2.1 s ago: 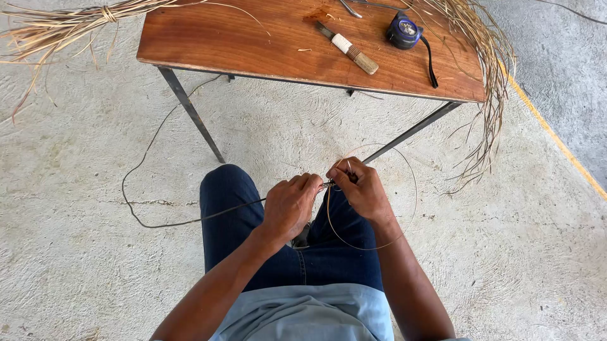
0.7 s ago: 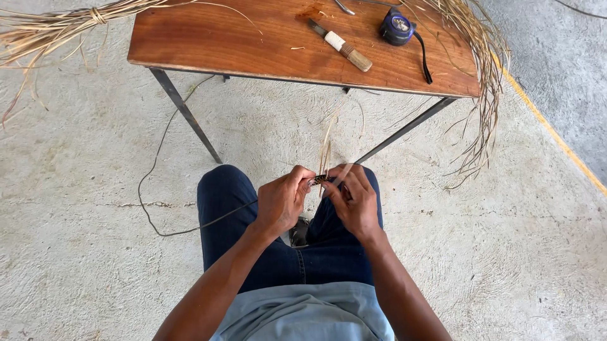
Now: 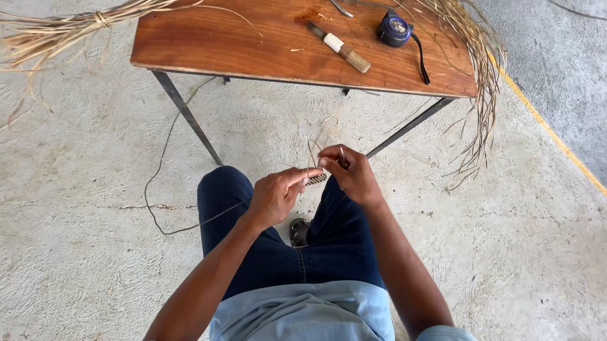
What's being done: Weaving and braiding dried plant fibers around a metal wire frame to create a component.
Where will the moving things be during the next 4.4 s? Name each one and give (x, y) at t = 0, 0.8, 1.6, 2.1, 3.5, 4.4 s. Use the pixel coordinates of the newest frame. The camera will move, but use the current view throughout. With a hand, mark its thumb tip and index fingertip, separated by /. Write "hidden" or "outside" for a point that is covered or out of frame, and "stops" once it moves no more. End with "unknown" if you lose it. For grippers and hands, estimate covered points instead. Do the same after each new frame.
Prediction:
black-and-tan woven band with trailing dark strand: (317, 178) (320, 161) (320, 162) (316, 149) (328, 180) (328, 182)
long pale fiber strip: (314, 147) (301, 162) (295, 105) (326, 166) (362, 229) (362, 234)
small blue-handled tool: (343, 159) (338, 188) hidden hidden (356, 166) (355, 172)
left hand: (300, 183)/(319, 170) (306, 169)/(321, 151) (309, 163)/(309, 159) (309, 153)/(308, 148) (318, 189)/(320, 175) (320, 191)/(320, 179)
right hand: (322, 161)/(323, 159) (325, 172)/(320, 166) (319, 180)/(319, 169) (342, 185)/(336, 182) (334, 162)/(331, 167) (332, 168)/(328, 170)

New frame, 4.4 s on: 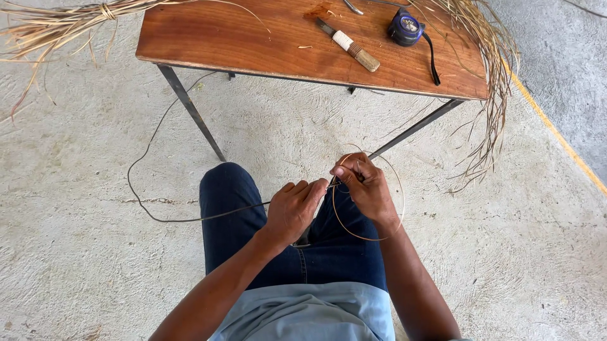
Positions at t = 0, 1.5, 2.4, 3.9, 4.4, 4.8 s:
black-and-tan woven band with trailing dark strand: (332, 185) (318, 199) (327, 192) (339, 184) (342, 189) (338, 184)
long pale fiber strip: (365, 238) (339, 241) (332, 262) (346, 225) (349, 221) (348, 189)
small blue-handled tool: (359, 175) hidden hidden (361, 195) (351, 178) (343, 165)
left hand: (324, 193)/(325, 181) (300, 195)/(314, 188) (317, 193)/(312, 186) (329, 191)/(332, 184) (334, 201)/(342, 189) (322, 189)/(335, 181)
right hand: (337, 170)/(333, 172) (347, 210)/(339, 197) (344, 199)/(344, 178) (348, 185)/(349, 181) (349, 184)/(348, 183) (329, 171)/(331, 172)

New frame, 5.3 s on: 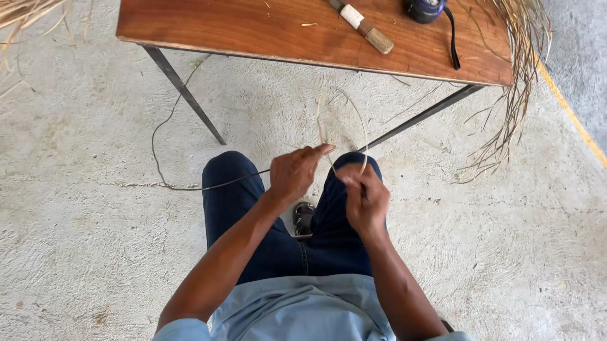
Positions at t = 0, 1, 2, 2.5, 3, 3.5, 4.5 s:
black-and-tan woven band with trailing dark strand: (325, 152) (332, 166) (327, 171) (313, 177) (330, 189) (331, 190) (336, 176)
long pale fiber strip: (358, 116) (335, 125) (332, 109) (358, 264) (352, 265) (358, 260) (333, 191)
small blue-handled tool: (355, 171) (357, 202) (451, 257) (528, 302) (357, 182) hidden hidden
left hand: (317, 158)/(330, 144) (324, 173)/(333, 158) (323, 177)/(334, 161) (306, 179)/(324, 168) (326, 195)/(327, 183) (324, 196)/(326, 187) (326, 180)/(325, 175)
right hand: (351, 176)/(346, 175) (339, 182)/(340, 180) (330, 177)/(332, 171) (442, 221)/(437, 211) (339, 178)/(337, 175) (339, 182)/(336, 179) (366, 166)/(358, 157)

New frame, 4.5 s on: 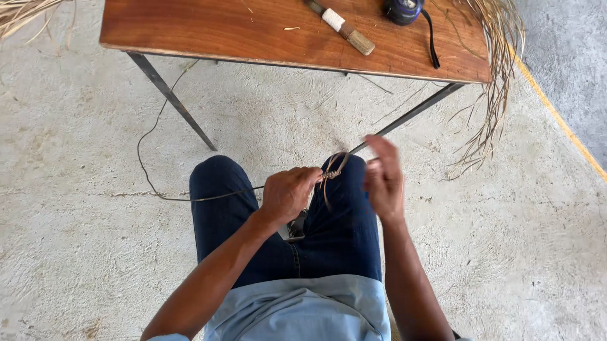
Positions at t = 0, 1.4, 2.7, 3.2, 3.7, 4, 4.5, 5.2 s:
black-and-tan woven band with trailing dark strand: (329, 175) (329, 187) (314, 159) (277, 151) (319, 174) (321, 181) (322, 181) (324, 186)
long pale fiber strip: (327, 189) (339, 214) (346, 171) (392, 182) (329, 259) (347, 269) (337, 255) (328, 291)
small blue-handled tool: hidden (355, 181) (375, 201) (540, 243) (359, 201) (357, 195) (353, 186) (349, 175)
left hand: (320, 179)/(318, 174) (322, 189)/(323, 183) (305, 162)/(314, 151) (270, 152)/(265, 150) (304, 179)/(306, 173) (306, 175)/(311, 178) (312, 179)/(311, 179) (315, 191)/(309, 187)
right hand: (359, 163)/(350, 155) (338, 173)/(340, 171) (391, 164)/(389, 161) (560, 215)/(583, 215) (360, 159)/(354, 153) (353, 151)/(350, 146) (349, 154)/(349, 143) (333, 171)/(329, 171)

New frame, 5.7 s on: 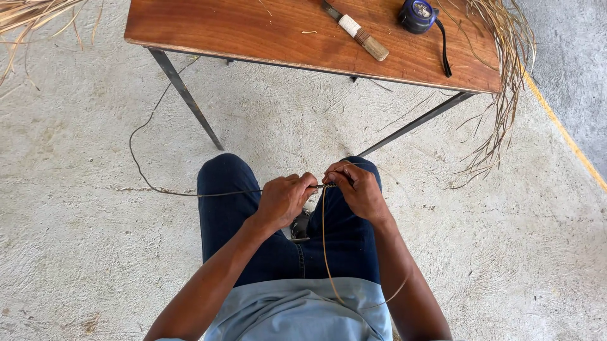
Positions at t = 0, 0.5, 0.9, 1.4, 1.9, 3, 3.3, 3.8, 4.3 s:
black-and-tan woven band with trailing dark strand: (324, 186) (324, 182) (322, 181) (329, 187) (320, 174) (267, 143) (315, 167) (322, 177) (321, 180)
long pale fiber strip: (343, 302) (312, 251) (350, 112) (337, 114) (339, 101) (353, 212) (312, 244) (321, 278) (326, 275)
small blue-handled tool: (348, 179) (351, 186) (354, 191) (357, 198) hidden (596, 337) (353, 213) (349, 165) (344, 170)
left hand: (317, 189)/(312, 185) (318, 186)/(321, 176) (318, 182)/(320, 176) (314, 192)/(328, 178) (310, 178)/(324, 164) (260, 149)/(264, 138) (307, 174)/(305, 149) (316, 186)/(310, 177) (314, 187)/(312, 176)
right hand: (333, 172)/(328, 174) (327, 178)/(325, 175) (331, 179)/(331, 173) (325, 174)/(324, 175) (328, 176)/(330, 171) (559, 251)/(555, 241) (355, 164)/(342, 149) (328, 159)/(323, 156) (324, 169)/(320, 170)

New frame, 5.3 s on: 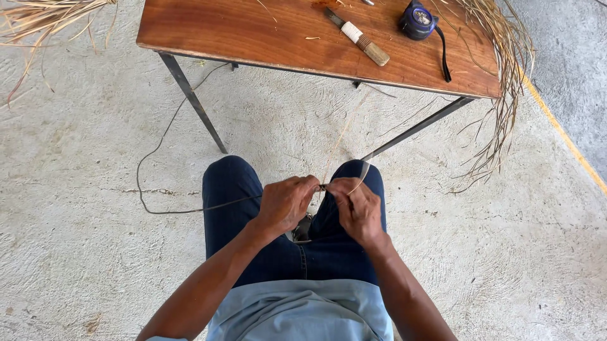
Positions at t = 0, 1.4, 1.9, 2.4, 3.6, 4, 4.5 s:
black-and-tan woven band with trailing dark strand: (322, 188) (311, 156) (261, 133) (319, 172) (320, 184) stops
long pale fiber strip: (348, 128) (331, 193) (403, 224) (321, 258) (342, 277) (343, 276) (336, 122)
small blue-handled tool: hidden (356, 214) (599, 338) hidden (341, 176) (341, 176) (346, 197)
left hand: (317, 189)/(316, 184) (299, 161)/(307, 149) (250, 137)/(257, 128) (306, 178)/(308, 169) (313, 188)/(315, 179) (314, 189)/(315, 182) (316, 184)/(312, 182)
right hand: (331, 191)/(331, 188) (366, 196)/(365, 193) (503, 248)/(489, 241) (332, 159)/(325, 156) (324, 176)/(322, 175) (324, 177)/(322, 180) (330, 186)/(330, 182)

